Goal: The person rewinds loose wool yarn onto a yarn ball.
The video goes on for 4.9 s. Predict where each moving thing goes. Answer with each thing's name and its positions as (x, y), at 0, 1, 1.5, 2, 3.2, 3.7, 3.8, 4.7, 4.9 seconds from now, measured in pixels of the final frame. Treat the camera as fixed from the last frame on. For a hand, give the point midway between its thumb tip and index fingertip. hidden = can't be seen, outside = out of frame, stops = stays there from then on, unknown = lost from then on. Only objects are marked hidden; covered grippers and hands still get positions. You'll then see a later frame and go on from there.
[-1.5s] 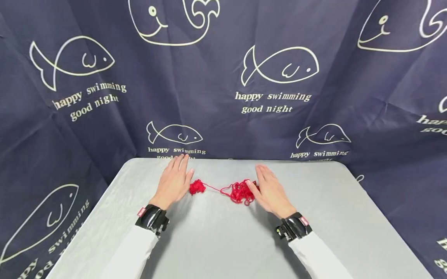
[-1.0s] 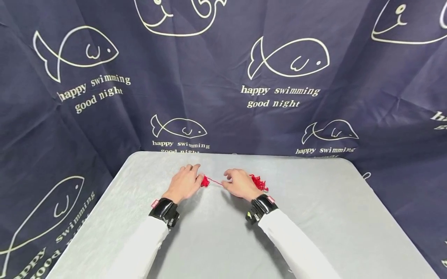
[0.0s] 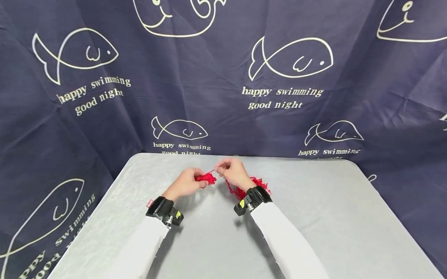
small red yarn ball: (207, 179) (202, 133) (201, 134) (204, 131) (217, 140) (221, 160) (221, 163) (216, 129) (214, 128)
tangle of loose red yarn: (251, 188) (252, 182) (246, 175) (245, 172) (239, 168) (238, 172) stops
left hand: (204, 182) (194, 132) (195, 134) (200, 133) (215, 140) (223, 162) (224, 166) (208, 132) (207, 130)
right hand: (213, 170) (242, 159) (240, 162) (240, 161) (242, 152) (255, 143) (258, 141) (241, 156) (238, 161)

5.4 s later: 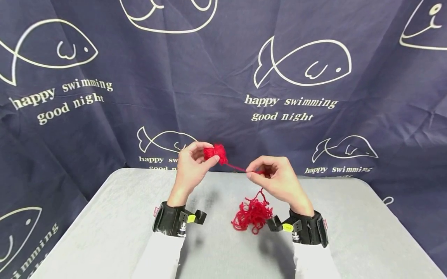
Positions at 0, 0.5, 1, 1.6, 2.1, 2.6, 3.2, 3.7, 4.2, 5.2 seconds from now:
small red yarn ball: (217, 153) (233, 188) (240, 191) (231, 154) (227, 152) (230, 171) (242, 204) (226, 157) (211, 139) (235, 192)
tangle of loose red yarn: (252, 215) (253, 216) (252, 217) (253, 216) (253, 215) (252, 217) (251, 219) (251, 217) (251, 218) (255, 224)
left hand: (212, 153) (231, 190) (234, 191) (223, 155) (222, 155) (229, 170) (234, 204) (213, 163) (203, 144) (232, 196)
right hand: (246, 175) (269, 155) (254, 158) (235, 182) (233, 185) (244, 169) (267, 154) (246, 168) (235, 187) (267, 160)

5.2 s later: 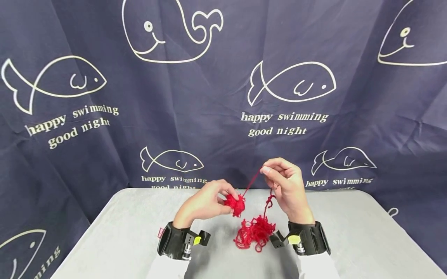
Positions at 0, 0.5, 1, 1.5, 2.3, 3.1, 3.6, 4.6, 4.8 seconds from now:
small red yarn ball: (235, 204) (242, 199) (220, 155) (224, 163) (251, 218) (231, 164) (223, 153) (249, 223) (254, 231)
left hand: (232, 207) (232, 200) (211, 162) (220, 170) (242, 218) (217, 171) (214, 162) (243, 222) (245, 227)
right hand: (262, 170) (257, 168) (237, 193) (234, 197) (260, 169) (236, 188) (232, 193) (268, 173) (267, 169)

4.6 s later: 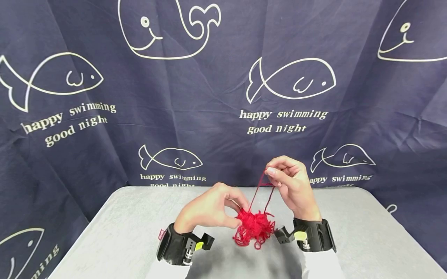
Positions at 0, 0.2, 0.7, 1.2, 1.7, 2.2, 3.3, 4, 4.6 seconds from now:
small red yarn ball: (248, 221) (254, 229) (231, 160) (217, 153) (236, 185) (250, 213) (212, 151) (240, 194) (244, 203)
left hand: (242, 220) (245, 225) (218, 168) (211, 161) (232, 188) (239, 213) (204, 163) (232, 198) (232, 205)
right hand: (268, 171) (266, 167) (245, 184) (236, 198) (257, 171) (269, 163) (241, 191) (265, 167) (265, 163)

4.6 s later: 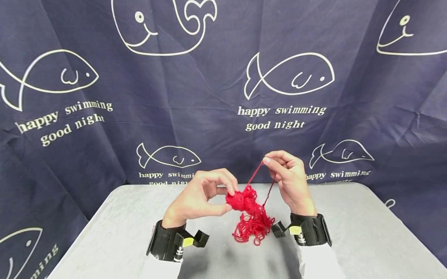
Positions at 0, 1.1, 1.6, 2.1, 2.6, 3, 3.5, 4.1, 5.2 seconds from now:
small red yarn ball: (242, 201) (202, 149) (225, 179) (240, 217) (229, 177) (210, 151) (215, 160) (233, 197) (206, 153)
left hand: (230, 203) (198, 155) (222, 183) (234, 217) (217, 181) (199, 158) (211, 162) (232, 201) (198, 155)
right hand: (263, 160) (247, 180) (260, 170) (268, 158) (248, 174) (242, 186) (252, 176) (266, 165) (247, 178)

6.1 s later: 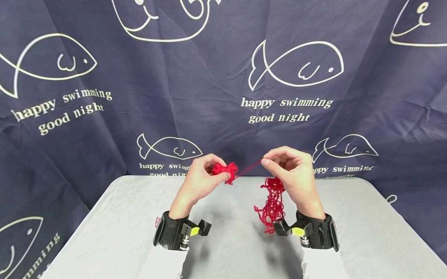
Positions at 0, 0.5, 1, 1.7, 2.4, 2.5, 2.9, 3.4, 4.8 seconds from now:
small red yarn ball: (225, 171) (237, 197) (241, 193) (212, 145) (235, 185) (239, 194) (251, 203) (242, 163) (246, 207)
left hand: (224, 173) (237, 202) (236, 197) (210, 148) (234, 189) (238, 199) (246, 205) (233, 168) (238, 207)
right hand: (263, 160) (267, 154) (255, 159) (244, 178) (260, 162) (261, 160) (260, 158) (248, 168) (268, 153)

